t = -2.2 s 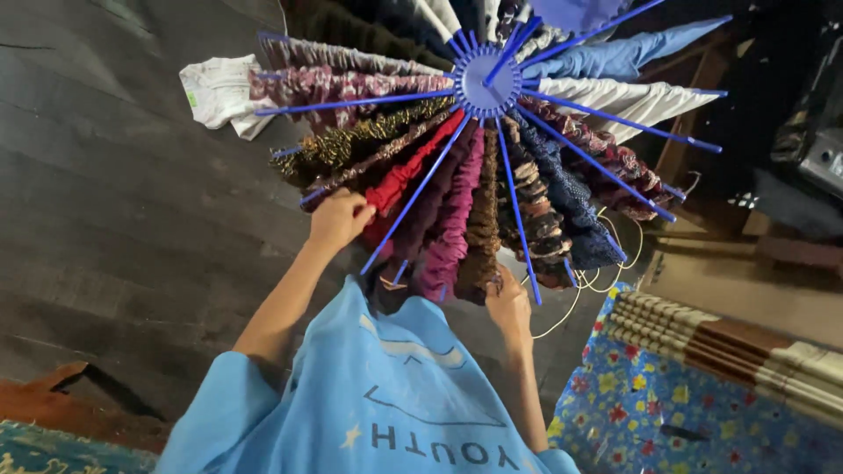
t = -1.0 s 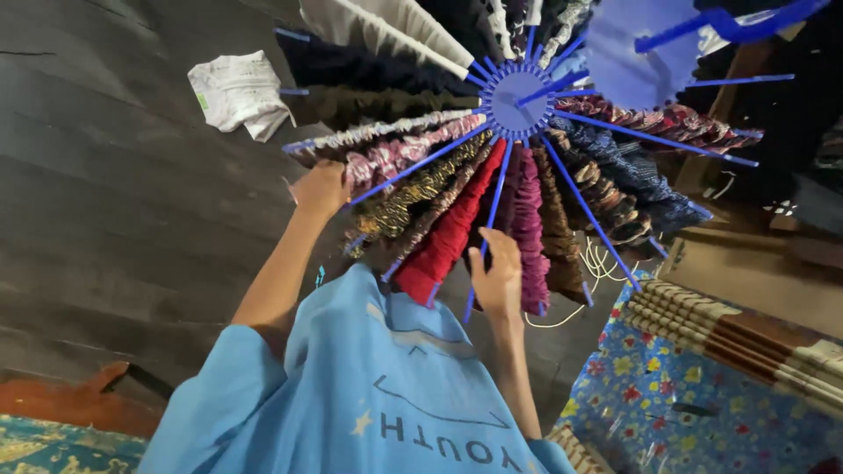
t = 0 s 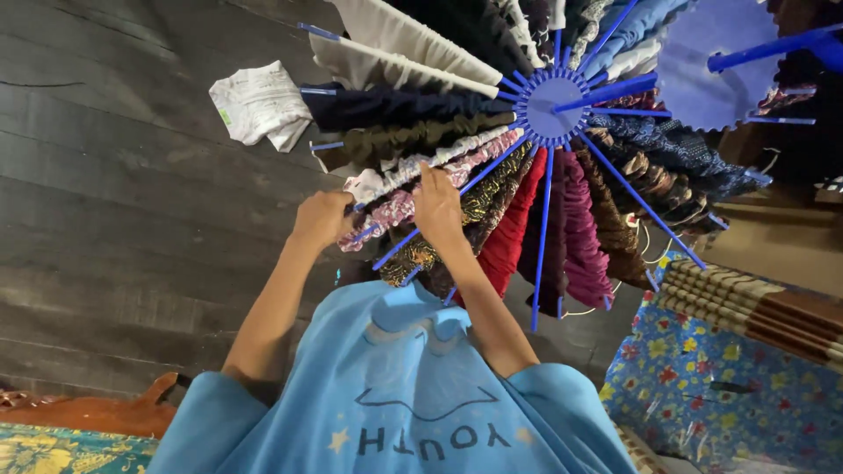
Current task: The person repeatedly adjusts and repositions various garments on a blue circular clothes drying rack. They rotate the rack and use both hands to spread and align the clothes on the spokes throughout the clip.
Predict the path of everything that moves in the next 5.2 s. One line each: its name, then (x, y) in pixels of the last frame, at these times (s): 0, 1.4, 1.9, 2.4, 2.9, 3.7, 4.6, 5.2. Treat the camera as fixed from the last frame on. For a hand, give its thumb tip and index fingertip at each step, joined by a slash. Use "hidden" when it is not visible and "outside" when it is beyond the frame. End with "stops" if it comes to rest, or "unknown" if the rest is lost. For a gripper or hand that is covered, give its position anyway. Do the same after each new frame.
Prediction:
blue circular drying rack: (553, 107) (540, 91) (547, 96) (547, 98) (552, 99) (548, 96) stops
olive green garment: (408, 137) (405, 173) (410, 181) (411, 177) (417, 175) (391, 184) stops
navy garment: (402, 105) (402, 105) (402, 105) (402, 105) (402, 105) (398, 153) (381, 155) (374, 160)
pale gray floral garment: (402, 171) (398, 212) stops
left hand: (351, 216)/(351, 209) (347, 210)/(336, 195) (357, 215)/(351, 215) (355, 221)/(351, 216) (355, 201)/(353, 196) (339, 193)/(339, 182) stops
right hand: (416, 189)/(422, 162) (440, 175)/(442, 142) (447, 168)/(456, 140) (465, 166)/(481, 134) (471, 162)/(482, 134) (461, 148)/(469, 118) (445, 141)/(441, 137) (419, 154)/(421, 144)

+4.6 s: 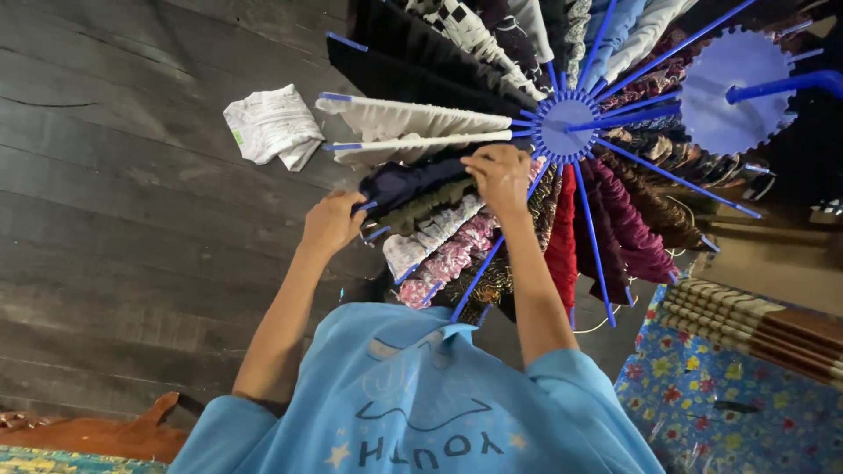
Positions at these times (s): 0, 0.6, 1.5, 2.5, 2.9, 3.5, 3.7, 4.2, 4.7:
left hand: (361, 214)/(362, 202) (364, 217)/(364, 206) (364, 211)/(363, 201) (380, 210)/(380, 206) (345, 158)/(346, 158) (346, 163)/(349, 157) (346, 162)/(348, 159) (340, 130)/(341, 116) (351, 74)/(347, 51)
right hand: (468, 165)/(465, 161) (445, 177)/(446, 168) (455, 175)/(450, 164) (433, 182)/(434, 170) (422, 166)/(430, 142) (477, 159)/(492, 143) (480, 160)/(493, 144) (483, 150)/(493, 125) (493, 144)/(506, 115)

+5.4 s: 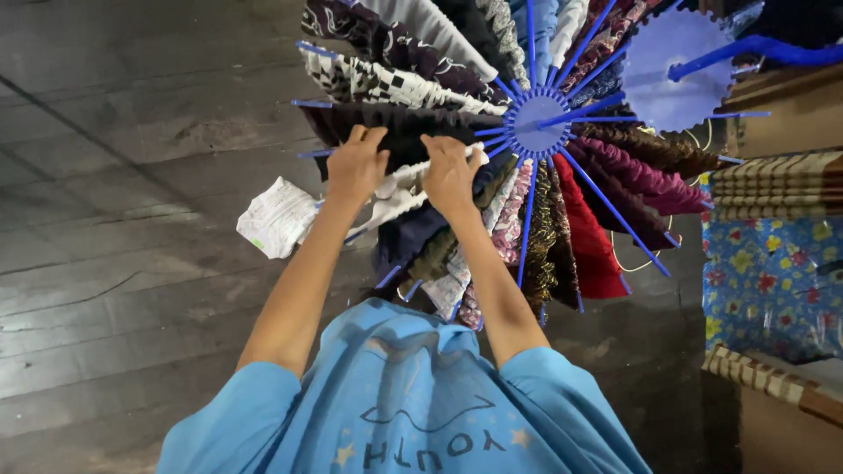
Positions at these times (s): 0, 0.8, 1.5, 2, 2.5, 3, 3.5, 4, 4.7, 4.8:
pale gray floral garment: (452, 279) (452, 279) (452, 279) (452, 279) (452, 279) (464, 265) (484, 222) (478, 229) (501, 236) (502, 232)
left hand: (383, 154)/(383, 135) (364, 141)/(359, 121) (357, 119)/(360, 104) (362, 120)/(360, 94) (453, 202)/(458, 196) (497, 203)/(505, 188) (466, 247)/(462, 237) (449, 282)/(442, 278) (472, 243)/(464, 231) (476, 233)/(470, 230)
right hand: (435, 165)/(425, 135) (477, 162)/(476, 125) (472, 138)/(470, 108) (508, 159)/(509, 133) (507, 254)/(513, 229) (501, 287)/(502, 254) (509, 291)/(508, 255) stops

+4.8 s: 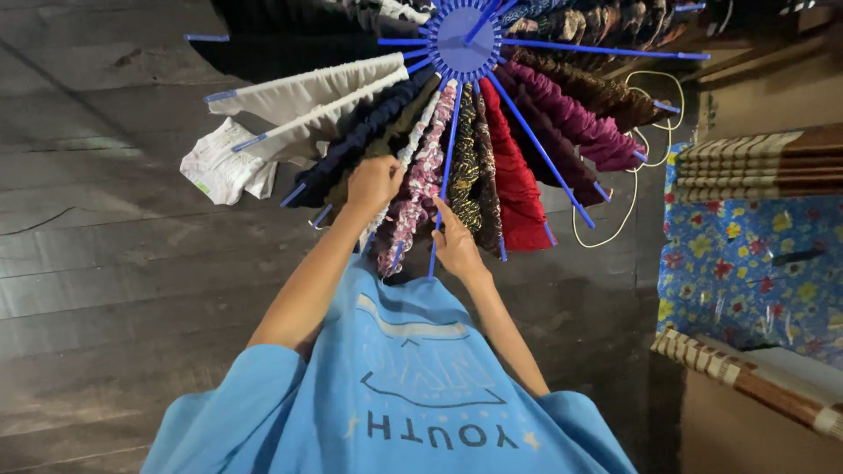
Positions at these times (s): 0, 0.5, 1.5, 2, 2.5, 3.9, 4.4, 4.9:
blue circular drying rack: (464, 39) (462, 39) (443, 32) (430, 34) (426, 32) (445, 28) stops
pale gray floral garment: (407, 151) (409, 143) (449, 173) stops
black and white checkered garment: outside outside outside outside outside (352, 81) (336, 92) (299, 107)
left hand: (402, 170)/(399, 168) (415, 144)/(414, 136) (212, 52)/(197, 30) (229, 121)/(231, 114) (241, 159)/(240, 151) (355, 78)/(370, 63) (286, 77)/(288, 63) (245, 105)/(242, 102)
right hand: (435, 233)/(434, 193) (438, 233)/(435, 194) (430, 190)/(440, 174) (298, 110)/(292, 81) (316, 131)/(316, 101) (314, 163)/(319, 152) (333, 113)/(331, 106) (306, 77)/(300, 71)

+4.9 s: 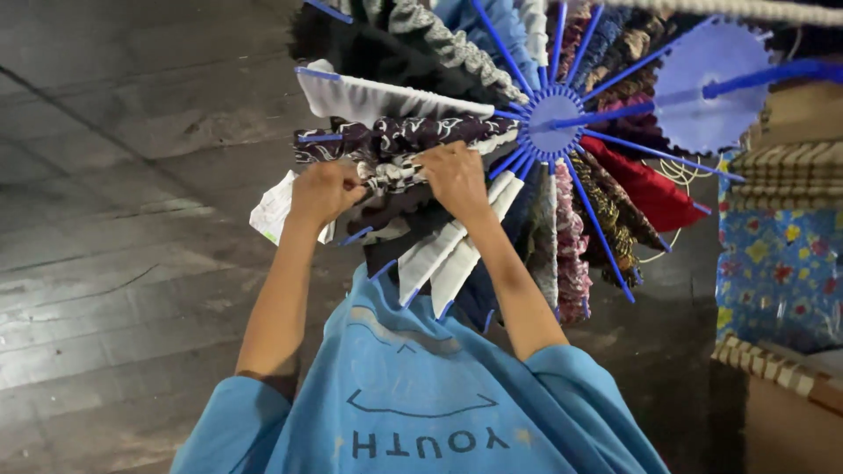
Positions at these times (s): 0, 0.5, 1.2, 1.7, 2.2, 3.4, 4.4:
black and white checkered garment: (393, 175) (389, 184) (415, 172) stops
dark purple patterned garment: (408, 134) (408, 134) (395, 143) (418, 140) (438, 131) (426, 107) (424, 110)
light gray garment: (389, 100) (389, 100) (389, 100) (402, 106) (408, 103) (393, 100) (387, 80)
left hand: (362, 191)/(357, 187) (366, 194)/(365, 186) (351, 157)/(344, 139) (376, 96)/(378, 91) (411, 90)/(412, 93) (360, 94)/(362, 86) (446, 112)/(449, 97)
right hand: (421, 167)/(415, 161) (404, 180)/(401, 176) (442, 150)/(446, 130) (454, 153)/(450, 131) (455, 153)/(451, 128) (456, 149)/(454, 123) (493, 225)/(502, 203)

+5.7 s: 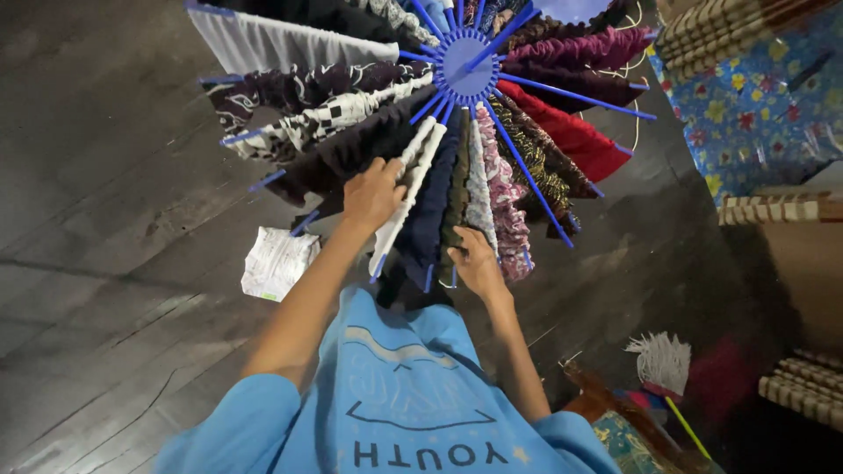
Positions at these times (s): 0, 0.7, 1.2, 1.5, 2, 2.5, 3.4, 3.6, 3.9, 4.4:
blue circular drying rack: (466, 66) (469, 73) (465, 71) (468, 67) (483, 66) (489, 65) (468, 69) (471, 72) (476, 73) (488, 72)
navy garment: (428, 211) (429, 189) (436, 169) (413, 214) (454, 177) stops
left hand: (401, 188)/(400, 170) (404, 217)/(407, 205) (420, 205)/(419, 190) (422, 171)/(423, 160) (461, 121)/(462, 112) (459, 151)/(458, 141) (452, 215)/(457, 199) (481, 205)/(480, 187) (474, 204)/(470, 191) (504, 185)/(501, 162)
right hand: (449, 251)/(453, 228) (513, 243)/(523, 221) (482, 255)/(486, 233) (476, 257)/(481, 230) (476, 261)/(480, 227) (470, 257)/(469, 230) (490, 263)/(495, 237) (486, 269)/(489, 240) (533, 246)/(536, 227) (504, 285)/(513, 242)

